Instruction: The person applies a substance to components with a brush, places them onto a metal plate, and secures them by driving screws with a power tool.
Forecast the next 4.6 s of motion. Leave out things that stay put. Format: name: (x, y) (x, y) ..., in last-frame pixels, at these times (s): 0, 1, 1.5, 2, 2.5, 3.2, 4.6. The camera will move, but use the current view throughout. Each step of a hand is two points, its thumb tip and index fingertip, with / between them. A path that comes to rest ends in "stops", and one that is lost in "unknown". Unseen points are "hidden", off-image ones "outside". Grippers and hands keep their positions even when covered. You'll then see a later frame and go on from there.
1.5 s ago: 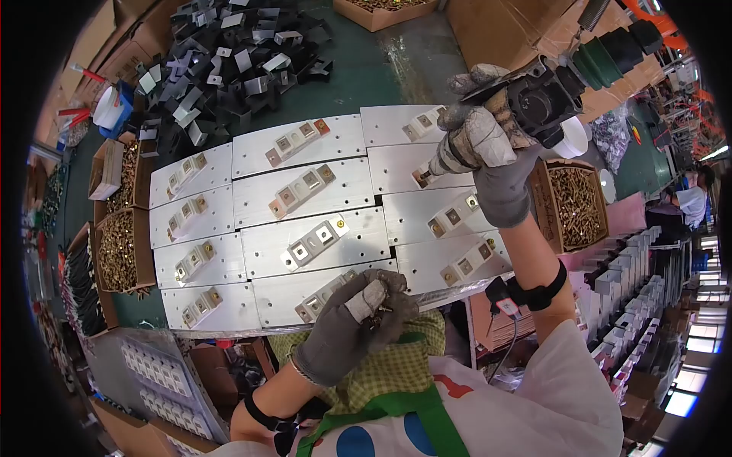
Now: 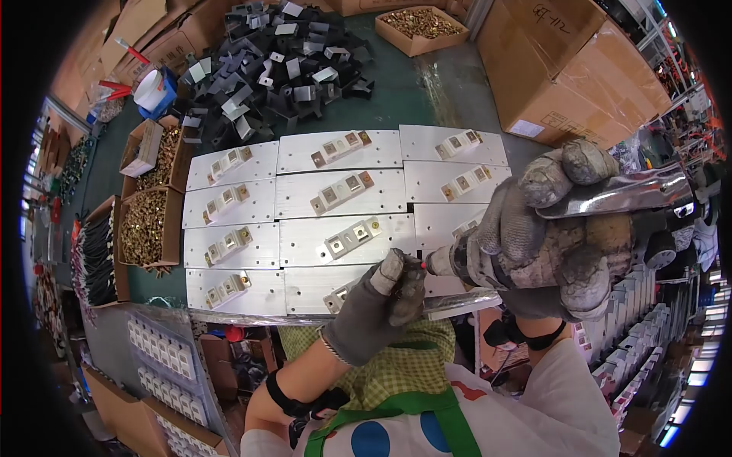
pneumatic screwdriver: (583, 234) (512, 76) (498, 76) (496, 71) (448, 316) (389, 338) (297, 374)
handful of small screws: (407, 278) hidden hidden hidden (342, 318) (330, 351) (304, 351)
left hand: (387, 253)/(413, 281) (367, 281)/(382, 280) (359, 279)/(372, 274) (358, 291)/(363, 279) (325, 298)/(348, 320) (315, 327)/(351, 328) (295, 333)/(318, 331)
right hand: (558, 184)/(497, 143) (473, 79)/(481, 53) (457, 83)/(466, 63) (458, 80)/(465, 55) (471, 379)/(405, 224) (402, 393)/(367, 280) (302, 404)/(268, 279)

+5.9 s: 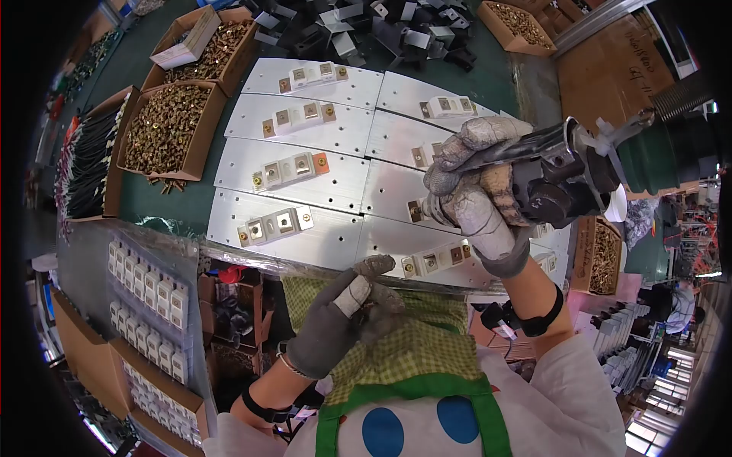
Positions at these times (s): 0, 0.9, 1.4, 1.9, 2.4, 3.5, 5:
pneumatic screwdriver: (555, 177) (609, 291) (602, 184) (540, 86) (613, 119) (562, 53) (502, 23)
handful of small screws: (368, 306) (392, 291) (406, 282) (390, 268) (373, 253) (376, 274) hidden
left hand: (367, 276)/(386, 279) (381, 263)/(410, 274) (386, 247)/(418, 242) (359, 255)/(368, 246) (362, 242)/(383, 237) (369, 250)/(390, 228) (336, 281)/(354, 266)
right hand: (465, 208)/(475, 122) (601, 339)/(589, 205) (579, 172)/(533, 119) (468, 83)/(475, 52) (524, 109)/(539, 58) (530, 36)/(517, 32) (451, 24)/(467, 6)

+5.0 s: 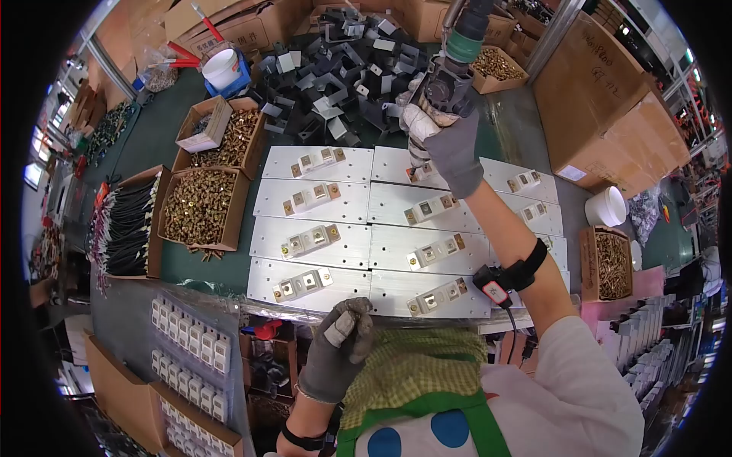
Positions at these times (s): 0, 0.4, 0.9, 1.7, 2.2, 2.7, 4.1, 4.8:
pneumatic screwdriver: (444, 94) (446, 93) (539, 292) (288, 114) (287, 79) (284, 166) (545, 79) (541, 103)
left hand: (348, 318)/(362, 307) (339, 356)/(353, 336) (331, 321)/(359, 318) (279, 288)/(328, 285) (283, 332)/(298, 318) (300, 329)/(313, 317) (249, 235)/(233, 210) (457, 319)/(473, 277)
right hand: (405, 108)/(414, 88) (410, 109)/(415, 95) (486, 311)/(420, 220) (265, 166)/(239, 112) (252, 96)/(251, 77) (267, 196)/(259, 140) (517, 79)/(522, 80) (526, 95)/(529, 76)

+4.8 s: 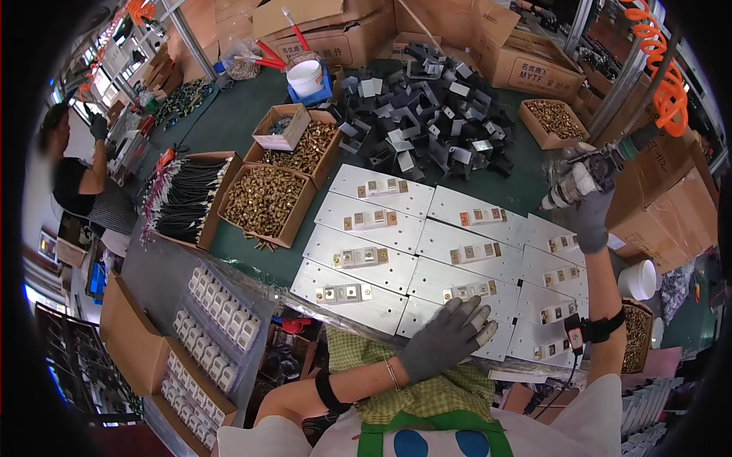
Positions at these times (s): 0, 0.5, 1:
pneumatic screwdriver: (589, 174) (544, 333) (534, 337)
left hand: (471, 358)/(495, 323) (384, 342)/(373, 304) (258, 249)/(244, 237)
right hand: (577, 164)/(582, 146) (548, 354)/(545, 298) (520, 357)/(516, 308)

